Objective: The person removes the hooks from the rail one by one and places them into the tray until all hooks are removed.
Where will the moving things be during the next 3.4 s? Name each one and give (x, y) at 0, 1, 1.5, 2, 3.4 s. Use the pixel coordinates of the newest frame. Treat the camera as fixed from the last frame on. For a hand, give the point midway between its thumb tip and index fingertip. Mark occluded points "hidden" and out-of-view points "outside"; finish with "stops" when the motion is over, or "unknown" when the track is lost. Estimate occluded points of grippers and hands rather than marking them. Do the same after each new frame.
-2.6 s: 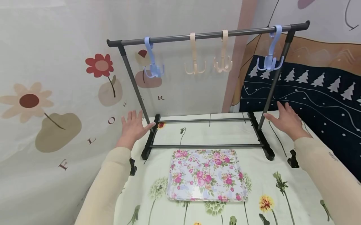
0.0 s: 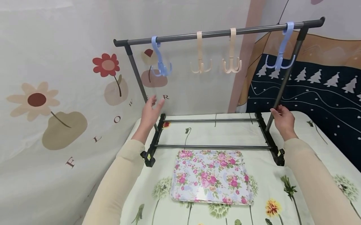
left hand: (154, 97) (142, 65) (140, 52) (149, 49) (154, 50)

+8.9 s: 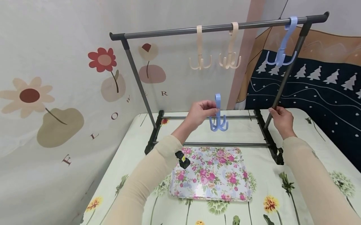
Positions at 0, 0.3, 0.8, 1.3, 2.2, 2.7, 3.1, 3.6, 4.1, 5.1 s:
blue plastic multi-prong hook: (218, 114) (221, 124) (226, 138) (229, 146) (229, 150) stops
left hand: (214, 110) (217, 120) (221, 134) (225, 142) (226, 148) (218, 140) (210, 124) (196, 105) (187, 80) (191, 48)

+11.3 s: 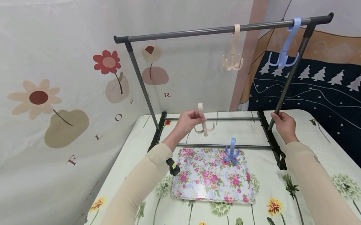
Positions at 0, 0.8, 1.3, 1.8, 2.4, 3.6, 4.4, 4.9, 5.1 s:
beige plastic multi-prong hook: (203, 121) (208, 142) (204, 148) (202, 150) stops
left hand: (200, 119) (205, 140) (202, 146) (199, 148) (196, 149) (169, 121) (148, 108) (139, 102) (139, 99)
right hand: (269, 113) (269, 114) (269, 114) (269, 114) (268, 115) (268, 114) (269, 115) (270, 118) (271, 122)

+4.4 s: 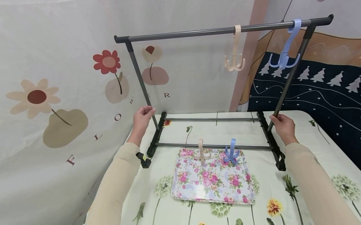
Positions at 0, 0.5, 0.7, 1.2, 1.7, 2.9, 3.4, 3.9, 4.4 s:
blue plastic multi-prong hook: (287, 46) (287, 46) (287, 46) (287, 46) (287, 46) (287, 45) (286, 46) (287, 45) (288, 37)
left hand: (148, 108) (139, 102) (138, 99) (140, 97) (143, 97) stops
right hand: (269, 116) (270, 119) (270, 123) (263, 115) (258, 95) (287, 41) (281, 42) (281, 40) (284, 32)

